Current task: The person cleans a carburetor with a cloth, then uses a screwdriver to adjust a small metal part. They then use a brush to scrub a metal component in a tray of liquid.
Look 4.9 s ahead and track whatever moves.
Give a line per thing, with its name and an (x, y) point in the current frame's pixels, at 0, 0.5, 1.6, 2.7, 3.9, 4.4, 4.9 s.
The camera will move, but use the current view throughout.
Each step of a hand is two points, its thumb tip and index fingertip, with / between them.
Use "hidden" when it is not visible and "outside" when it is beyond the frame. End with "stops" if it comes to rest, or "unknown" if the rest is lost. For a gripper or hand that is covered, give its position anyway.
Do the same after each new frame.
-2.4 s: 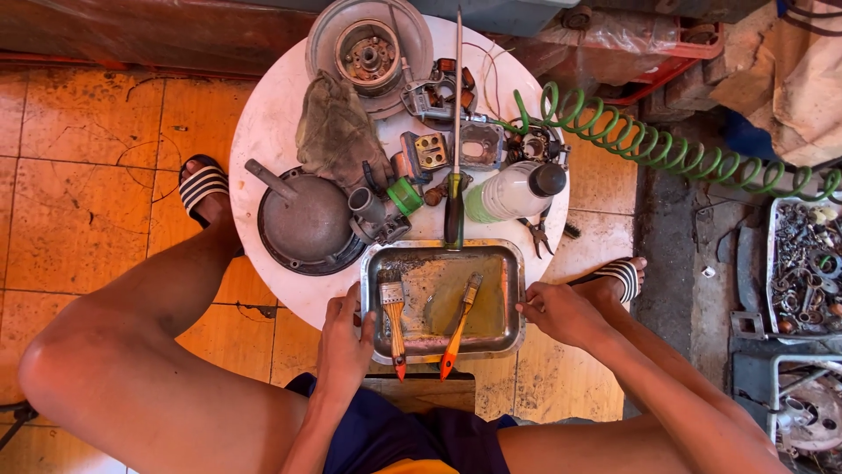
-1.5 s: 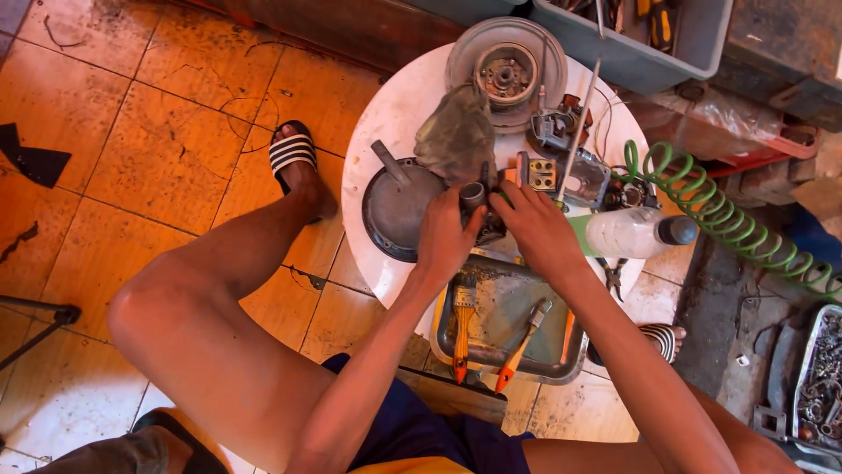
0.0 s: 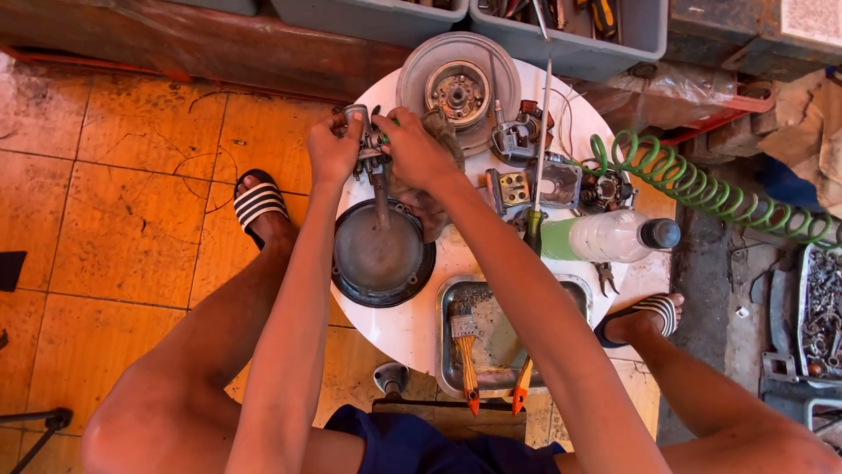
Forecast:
metal reed valve block with four-hole plate: (505, 190) (505, 190) (484, 204) (485, 212) (520, 323) (510, 317) (503, 315)
narrow paintbrush with orange handle: (525, 375) (525, 375) (525, 375) (525, 375) (525, 375) (525, 375) (527, 353)
left hand: (359, 115)/(350, 123) (352, 121)/(332, 115) (475, 227)/(472, 186) (506, 256)/(490, 180) (552, 357)/(513, 296) (530, 339)/(516, 295) (525, 339)/(502, 297)
right hand: (379, 146)/(373, 119) (398, 163)/(381, 134) (498, 240)/(499, 168) (494, 246)/(512, 179) (546, 359)/(550, 299) (576, 355)/(561, 340) (553, 355)/(542, 352)

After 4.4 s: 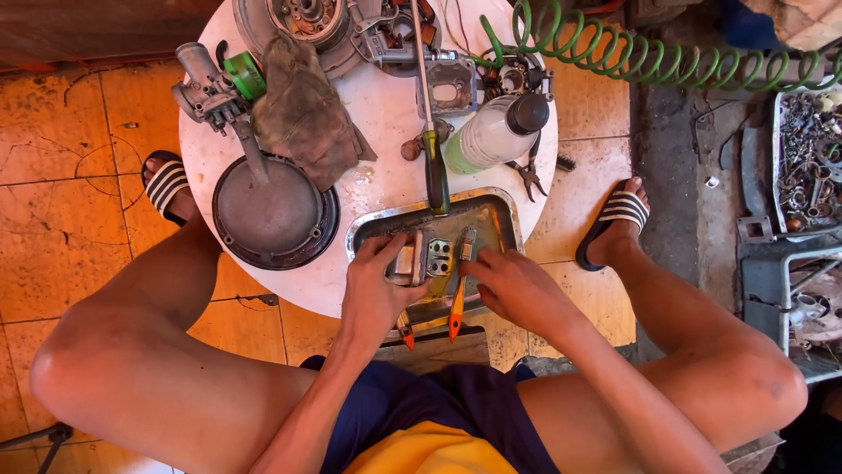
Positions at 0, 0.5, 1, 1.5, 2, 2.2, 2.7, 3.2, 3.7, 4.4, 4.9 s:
metal reed valve block with four-hole plate: (420, 258) (419, 257) (439, 260) (441, 252) (443, 251) (441, 252) (439, 249) (435, 249) (434, 248) (428, 247) (425, 248)
narrow paintbrush with orange handle: (460, 288) (453, 288) (513, 273) (511, 276) (515, 280) (510, 273) (504, 283) (507, 277) (499, 273) (523, 264) (514, 262)
left hand: (427, 282)/(405, 237) (431, 280)/(399, 240) (444, 279)/(424, 245) (451, 281)/(429, 234) (441, 279)/(436, 234) (440, 278)/(434, 237) (425, 275)/(427, 236) (430, 277)/(424, 236) (432, 275)/(422, 236) (422, 273)/(409, 231) (421, 274)/(408, 233)
right hand: (485, 287)/(467, 274) (467, 290)/(454, 290) (502, 281)/(501, 274) (502, 264)/(496, 263) (521, 248)/(489, 258) (518, 242)/(484, 253) (513, 254)/(485, 275) (522, 254)/(490, 267) (513, 246)/(480, 263) (546, 236)/(512, 250) (538, 234)/(502, 251)

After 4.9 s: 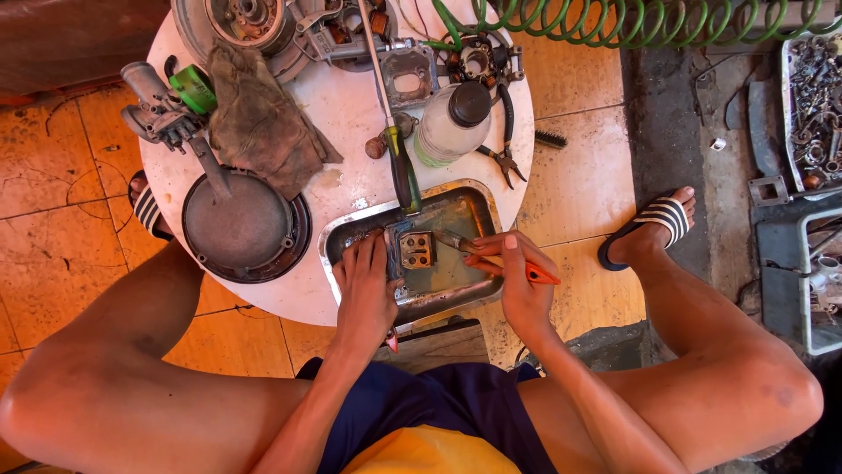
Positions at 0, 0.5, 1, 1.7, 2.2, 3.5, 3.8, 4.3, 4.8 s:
narrow paintbrush with orange handle: (500, 258) (500, 266) (467, 303) (463, 305) (464, 305) (474, 274) (479, 269) (453, 290) (445, 300)
left hand: (405, 278)/(388, 237) (406, 277)/(386, 238) (400, 286)/(387, 227) (402, 283)/(394, 223) (395, 284)/(388, 225) (410, 290)/(396, 220) stops
right hand: (513, 233)/(479, 252) (503, 243)/(479, 261) (474, 289)/(446, 298) (467, 285)/(439, 295) (462, 286)/(446, 299) (458, 268)/(459, 273) (464, 259)/(459, 255) (425, 281)/(413, 266) (427, 293)/(405, 284)

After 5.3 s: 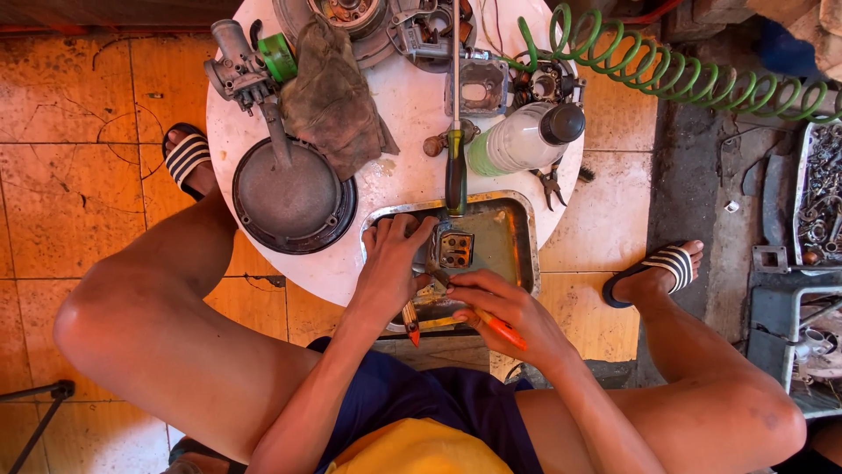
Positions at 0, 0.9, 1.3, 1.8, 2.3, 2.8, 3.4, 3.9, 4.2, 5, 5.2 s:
metal reed valve block with four-hole plate: (443, 250) (446, 247) (457, 248) (465, 252) (463, 253) (459, 251) (466, 253) (471, 253) stops
narrow paintbrush with orange handle: (479, 312) (533, 278) (531, 277) (522, 280) (523, 278) (532, 272) (542, 259) (552, 270) (541, 270) (543, 259) (544, 264)
left hand: (428, 283)/(435, 222) (434, 278)/(436, 232) (449, 278)/(445, 232) (461, 271)/(459, 234) (467, 268)/(445, 232) (466, 267)/(451, 230) (459, 273)/(471, 236) (462, 272)/(476, 239) stops
right hand: (460, 308)/(443, 292) (509, 269)/(502, 254) (508, 266)/(499, 253) (500, 271)/(495, 256) (502, 272)/(494, 257) (510, 265)/(502, 253) (521, 245)/(518, 238) (535, 246)/(521, 257) (517, 251)/(510, 257) (521, 236)/(513, 256) (524, 242)/(518, 265)

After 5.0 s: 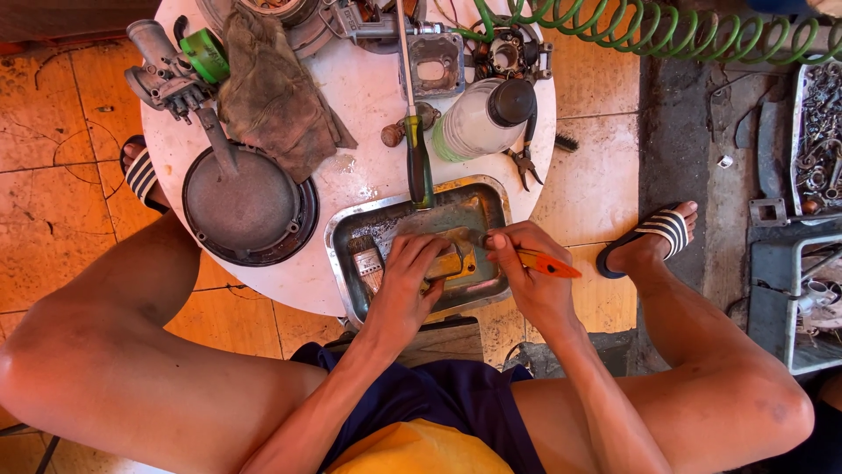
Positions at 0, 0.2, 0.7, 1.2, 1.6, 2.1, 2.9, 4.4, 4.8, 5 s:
narrow paintbrush with orange handle: (521, 257) (523, 262) (516, 269) (515, 280) (516, 280) (510, 282) (507, 283) (494, 319) (509, 295) (512, 288)
left hand: (443, 279)/(453, 243) (443, 278)/(452, 244) (447, 271)/(451, 242) (442, 277)/(448, 241) (442, 279)/(446, 244) (447, 276)/(437, 239) (449, 266)/(440, 235) (448, 287)/(447, 241) (445, 290)/(445, 244) (452, 293)/(448, 248)
right hand: (496, 235)/(490, 256) (500, 241)/(496, 265) (488, 249)/(490, 265) (486, 259)/(493, 280) (492, 258)/(492, 276) (485, 261)/(487, 279) (486, 263)/(480, 280) (466, 296)/(464, 300) (481, 278)/(476, 279) (489, 269)/(480, 273)

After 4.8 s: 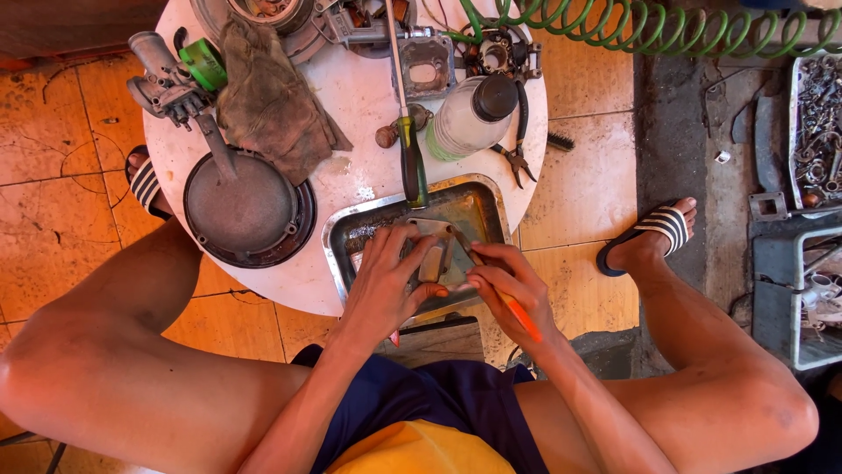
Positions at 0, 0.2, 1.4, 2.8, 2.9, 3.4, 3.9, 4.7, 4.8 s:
narrow paintbrush with orange handle: (501, 290) (504, 282) (503, 265) (510, 241) (512, 238) (508, 239) (503, 248) (519, 229) (519, 228)
left hand: (439, 288)/(437, 242) (446, 290)/(440, 245) (453, 278)/(418, 231) (442, 277)/(435, 236) (435, 277)/(439, 239) (420, 281)/(444, 245) (415, 282)/(446, 253) (396, 273)/(440, 250) (394, 276)/(440, 253)
right hand: (473, 274)/(468, 275) (480, 265)/(472, 269) (484, 245)/(477, 261) (496, 221)/(479, 242) (501, 217)/(482, 240) (490, 222)/(478, 246) (482, 228)/(472, 255) (515, 208)/(494, 224) (513, 208)/(492, 224)

